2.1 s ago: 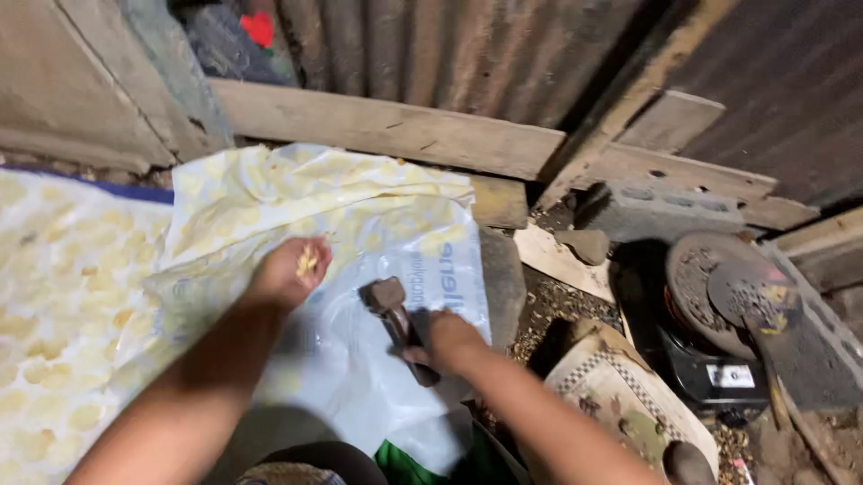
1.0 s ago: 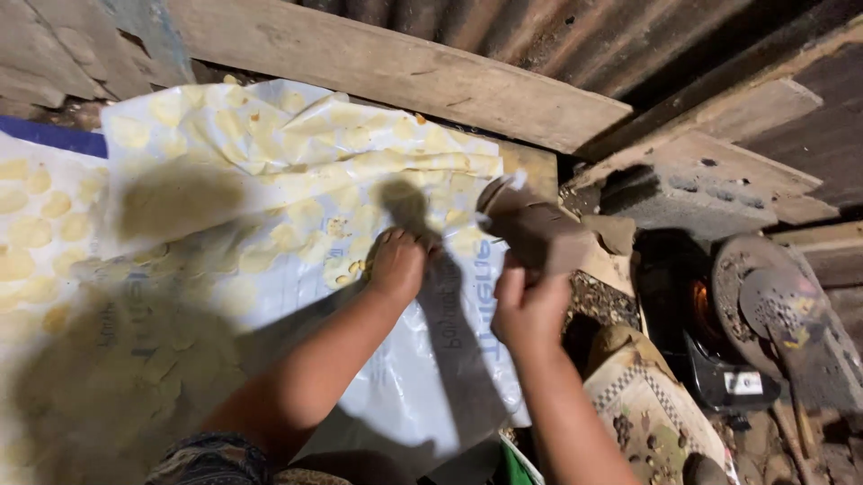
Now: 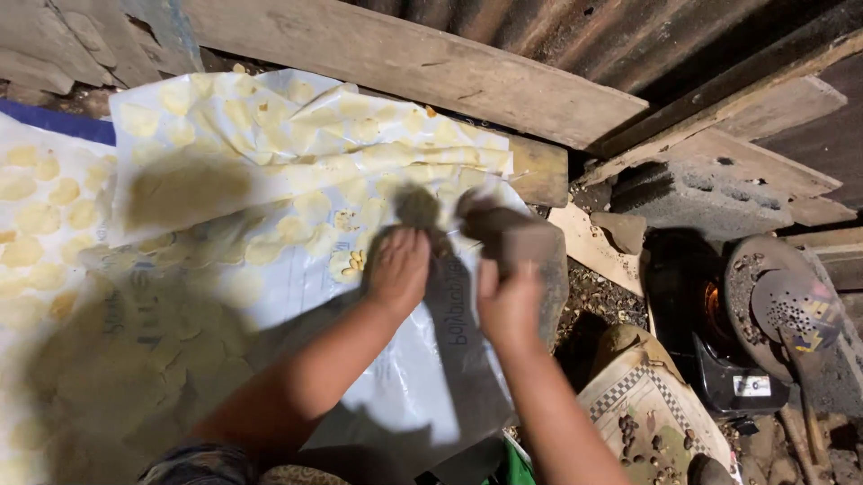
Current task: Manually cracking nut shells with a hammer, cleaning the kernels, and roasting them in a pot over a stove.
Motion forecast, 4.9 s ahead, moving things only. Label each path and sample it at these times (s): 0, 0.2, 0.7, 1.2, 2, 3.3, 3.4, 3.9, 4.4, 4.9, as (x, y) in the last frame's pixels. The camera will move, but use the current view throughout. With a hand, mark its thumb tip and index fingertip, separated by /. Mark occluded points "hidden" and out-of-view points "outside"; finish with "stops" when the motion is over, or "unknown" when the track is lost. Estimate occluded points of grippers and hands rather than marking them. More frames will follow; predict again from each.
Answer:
wooden-handled metal hammer: (512, 245) (467, 253) (476, 246) (467, 238) (440, 270) (462, 250) (451, 265) (431, 269) (451, 255) (411, 264)
left hand: (416, 264)/(422, 242) (400, 269)/(400, 255) (429, 326)/(426, 301) (403, 326)/(407, 315) (367, 272)/(358, 242) (362, 282)/(358, 263) (358, 282)/(363, 269) (352, 279)/(358, 267) (384, 274)/(381, 271) (342, 287)/(339, 270)
right hand: (488, 256)/(501, 247) (458, 262)/(483, 257) (464, 259)/(487, 253) (452, 244)/(477, 237) (431, 286)/(456, 273) (444, 269)/(471, 256) (430, 286)/(457, 268) (426, 276)/(453, 264) (432, 266)/(455, 264) (407, 286)/(435, 268)

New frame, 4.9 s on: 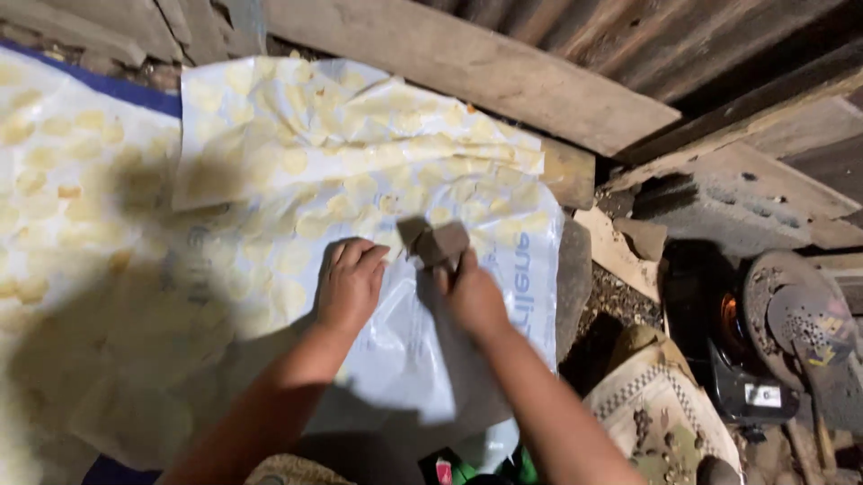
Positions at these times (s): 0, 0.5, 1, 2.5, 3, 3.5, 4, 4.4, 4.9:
wooden-handled metal hammer: (448, 256) (458, 254) (449, 271) (419, 279) (431, 279) (411, 295) (422, 290) (430, 279) (492, 350)
left hand: (385, 270)/(384, 254) (407, 263)/(404, 261) (372, 270)/(371, 263) (347, 300)/(355, 290) (370, 289)/(372, 266) (342, 273)/(343, 253) (348, 285)/(353, 265) (349, 289)/(353, 268) (354, 286)/(362, 264)
right hand: (443, 276)/(470, 262) (444, 268)/(467, 261) (437, 281)/(460, 268) (418, 296)/(442, 287) (423, 299)/(446, 290) (406, 309)/(433, 293) (416, 309)/(442, 296) (417, 303)/(445, 289) (483, 363)/(505, 352)

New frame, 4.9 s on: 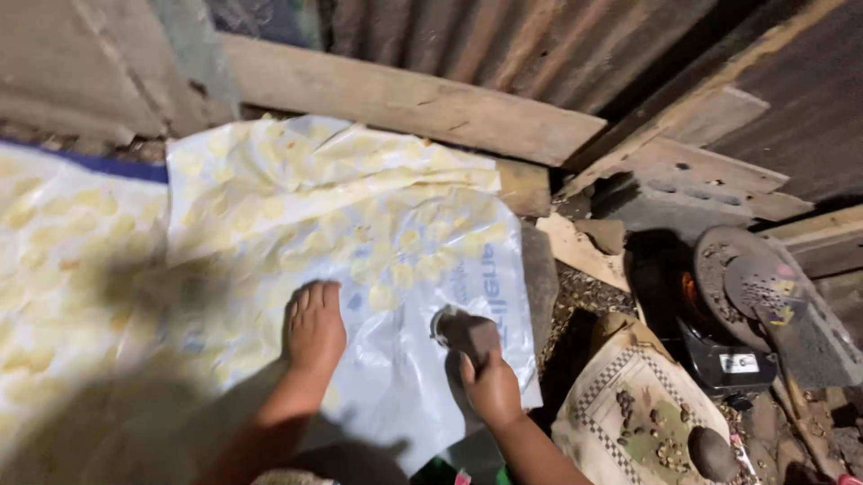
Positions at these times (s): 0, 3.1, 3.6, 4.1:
wooden-handled metal hammer: (471, 344) (502, 300) stops
perforated skimmer with wooden handle: (762, 310) (754, 317) (802, 302) (785, 314)
right hand: (464, 357)/(483, 345) (754, 372)/(753, 361) (786, 385)/(797, 365) (782, 391)/(783, 363)

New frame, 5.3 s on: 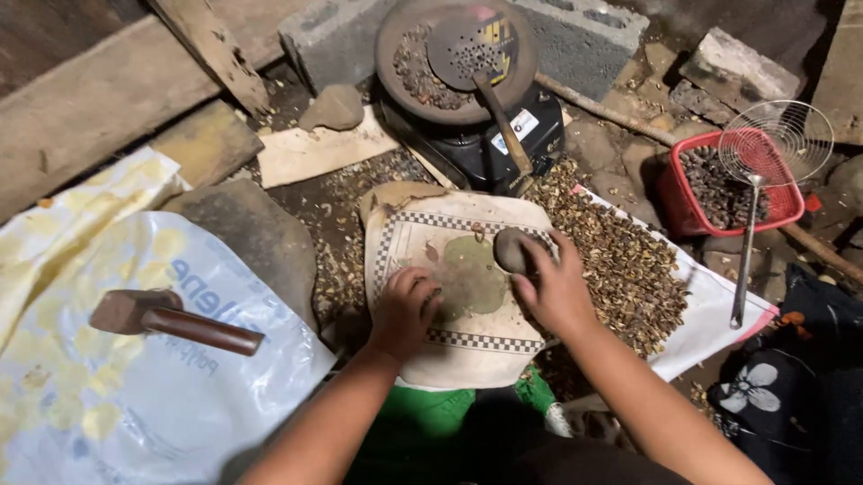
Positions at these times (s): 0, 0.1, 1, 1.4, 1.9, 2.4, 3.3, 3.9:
smooth round pounding stone: (518, 251) (512, 250) (475, 272) (481, 278) (468, 270) (449, 274) (443, 277) (458, 276)
left hand: (438, 307)/(434, 281) (437, 297)/(437, 283) (437, 296)/(436, 280) (453, 292)/(446, 282) (429, 289)/(426, 271) (435, 292)/(432, 274) (429, 292)/(420, 268) (430, 280)/(428, 270)
right hand: (520, 282)/(527, 250) (506, 273)/(511, 236) (468, 280)/(475, 251) (472, 295)/(473, 263) (461, 281)/(469, 254) (451, 292)/(450, 260) (444, 287)/(442, 257) (455, 294)/(449, 265)

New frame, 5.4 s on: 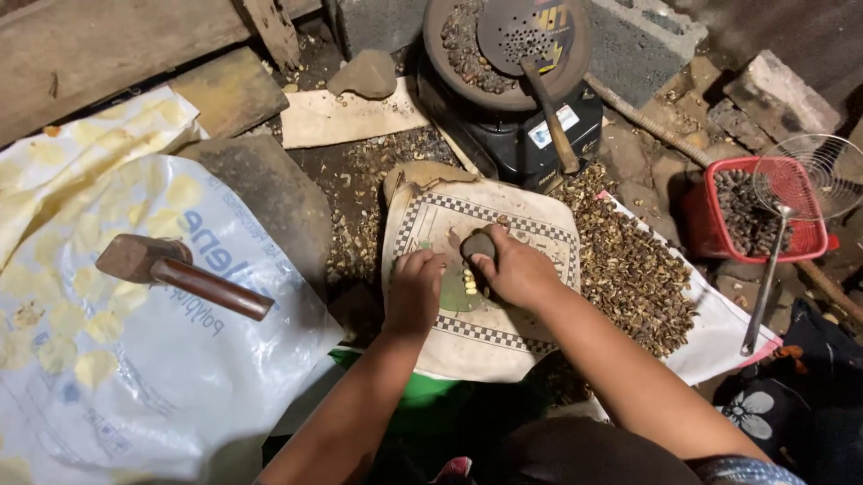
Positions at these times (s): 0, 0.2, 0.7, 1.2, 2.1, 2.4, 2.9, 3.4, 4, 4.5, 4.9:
smooth round pounding stone: (479, 248) (474, 253) (472, 248) (475, 259) (474, 258) (455, 250) (466, 241) (449, 252) (462, 249) (451, 237) (493, 228)
left hand: (441, 272)/(444, 259) (441, 264)/(442, 253) (433, 270)/(437, 251) (450, 258)/(447, 250) (447, 260)/(448, 251) (435, 262)/(433, 243) (435, 253)/(442, 234) (422, 265)/(424, 251) (437, 260)/(433, 251) (444, 282)/(420, 241) (444, 285)/(423, 247)
right hand: (475, 260)/(488, 234) (475, 275)/(474, 246) (467, 270)/(469, 239) (479, 276)/(472, 249) (475, 277)/(474, 248) (464, 266)/(462, 231) (469, 259)/(473, 235) (449, 265)/(452, 236) (465, 270)/(460, 236) (450, 253)/(455, 227) (489, 258)/(482, 219)

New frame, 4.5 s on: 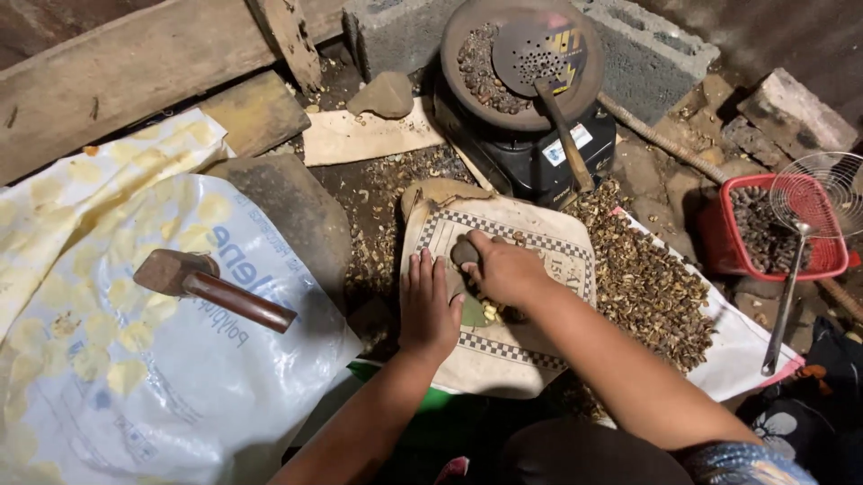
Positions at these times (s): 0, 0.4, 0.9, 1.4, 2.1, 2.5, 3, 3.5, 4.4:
smooth round pounding stone: (467, 252) (508, 243) (529, 241) stops
handful of pale yellow kernels: (489, 311) (489, 311) (495, 308) (495, 309) (492, 297) (488, 291) (485, 285) (477, 284) (482, 293)
left hand: (461, 297)/(437, 257) (461, 300)/(440, 262) (475, 316)/(485, 294) (473, 313)/(473, 307) (441, 312)/(448, 329) (449, 269)/(455, 265) (453, 275)/(457, 269) (454, 274)/(462, 268) (446, 269)/(449, 275)
right hand: (466, 268)/(471, 243) (506, 274)/(498, 235) (503, 315)/(502, 307) (520, 300)/(518, 298) (497, 317)/(497, 310) (492, 294)/(497, 288) (483, 282)/(480, 281) (504, 289)/(499, 283) (499, 275)/(498, 277)

